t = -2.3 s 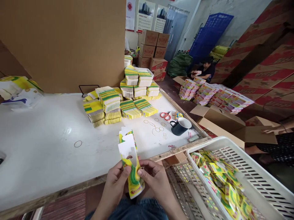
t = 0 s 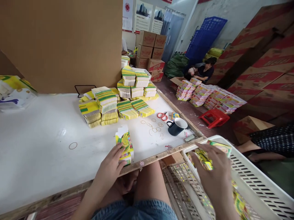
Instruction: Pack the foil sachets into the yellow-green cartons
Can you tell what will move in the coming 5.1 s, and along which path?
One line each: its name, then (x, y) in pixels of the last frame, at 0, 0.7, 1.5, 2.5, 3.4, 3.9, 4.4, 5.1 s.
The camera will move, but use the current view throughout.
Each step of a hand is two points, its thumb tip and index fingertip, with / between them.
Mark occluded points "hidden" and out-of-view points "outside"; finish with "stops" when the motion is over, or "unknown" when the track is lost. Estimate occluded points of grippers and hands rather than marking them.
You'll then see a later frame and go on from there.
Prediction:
yellow-green carton: (124, 142) (140, 154) (122, 140) (131, 161) (130, 160) (139, 176) (150, 178) (141, 174)
left hand: (125, 160)/(127, 147) (137, 179)/(143, 174) (116, 145)/(119, 144) (120, 158)/(121, 143) (131, 157)/(129, 151) (133, 175)/(131, 153) unknown
right hand: (192, 152)/(195, 144) (145, 156)/(141, 154) (127, 151)/(130, 139) (139, 153)/(137, 152) (134, 158)/(133, 162) (142, 163)/(137, 158) (145, 160)/(139, 154) (141, 161)/(139, 151)

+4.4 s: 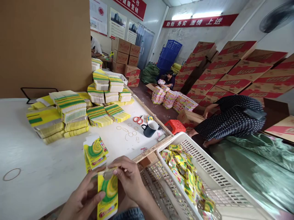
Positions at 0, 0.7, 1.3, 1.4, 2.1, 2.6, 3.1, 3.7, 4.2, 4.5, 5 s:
yellow-green carton: (96, 151) (96, 151) (93, 151) (94, 151) (90, 151) (91, 152) (94, 153) (91, 172) (98, 173) (98, 198) (100, 193)
right hand: (114, 171)/(109, 165) (112, 173)/(110, 162) (160, 150)/(160, 146) (146, 153)/(144, 150) (104, 155)/(100, 146) (104, 155)/(99, 146) (103, 154)/(100, 157) (100, 172)/(101, 167) (104, 172)/(108, 160) (110, 172)/(105, 181) (113, 171)/(107, 169)

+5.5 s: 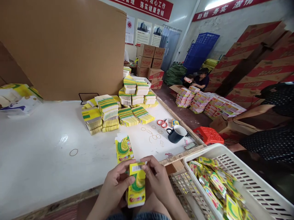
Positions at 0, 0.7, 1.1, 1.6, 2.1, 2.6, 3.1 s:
yellow-green carton: (124, 147) (123, 148) (123, 147) (122, 148) (120, 146) (121, 163) (123, 169)
left hand: (136, 176)/(137, 162) (123, 162)/(125, 154) (122, 157)/(113, 144) (122, 157)/(119, 145) (122, 160)/(117, 145) (118, 160)/(123, 149) (121, 167)/(130, 156)
right hand: (141, 167)/(139, 163) (160, 157)/(157, 158) (130, 156)/(130, 145) (129, 157)/(129, 145) (131, 157)/(130, 152) (133, 167)/(132, 168) (131, 171)/(127, 172)

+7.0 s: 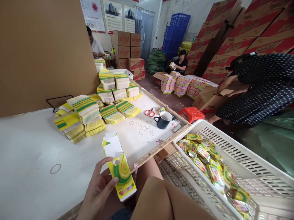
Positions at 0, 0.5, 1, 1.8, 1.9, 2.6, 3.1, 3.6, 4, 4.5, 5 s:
yellow-green carton: (121, 173) (121, 173) (107, 174) (114, 171) (113, 171) (125, 182) (127, 179) (126, 182) stops
left hand: (120, 174)/(113, 159) (120, 174)/(113, 158) (104, 177)/(98, 160) (112, 173)/(103, 157) (113, 174)/(103, 157) (120, 184)/(112, 157) (124, 180)/(124, 162) (120, 178)/(121, 158) (123, 180)/(123, 161) (124, 180)/(122, 158) (123, 178)/(120, 159)

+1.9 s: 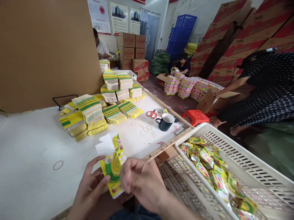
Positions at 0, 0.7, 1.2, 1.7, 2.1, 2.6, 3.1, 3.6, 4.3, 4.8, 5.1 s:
yellow-green carton: (113, 171) (124, 182) (126, 180) (125, 182) (125, 184) (127, 183) (126, 183) (130, 183) hidden hidden hidden
yellow-green carton: (118, 144) (118, 144) (118, 144) (118, 144) (118, 144) (118, 144) (118, 144) (118, 144) (111, 148) (106, 165) (109, 174)
left hand: (112, 174)/(104, 156) (119, 184)/(113, 157) (123, 181)/(124, 162) (120, 179)/(121, 158) (122, 180)/(123, 161) (123, 180)/(122, 159) (122, 178)/(120, 159) (125, 172)/(128, 164) (117, 168)/(120, 158) (103, 166)/(106, 158) (109, 179)/(122, 163)
right hand: (127, 172)/(127, 178) (124, 163)/(123, 155) (129, 172)/(125, 159) (126, 173)/(125, 158) (128, 173)/(126, 162) (131, 167)/(126, 160) (127, 170)/(124, 158) (133, 167)/(128, 165) (120, 153)/(120, 144) (120, 161)/(122, 159) (122, 168)/(122, 169)

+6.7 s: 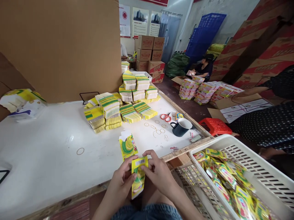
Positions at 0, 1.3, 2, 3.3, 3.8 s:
yellow-green carton: (128, 145) (127, 146) (127, 159) (133, 162) (139, 165)
left hand: (138, 172)/(138, 157) (127, 159)/(127, 153) (127, 163)/(134, 154) unknown
right hand: (144, 168)/(142, 157) (135, 152)/(132, 145) (136, 159)/(136, 157) (139, 161)/(138, 152) (146, 161)/(145, 147)

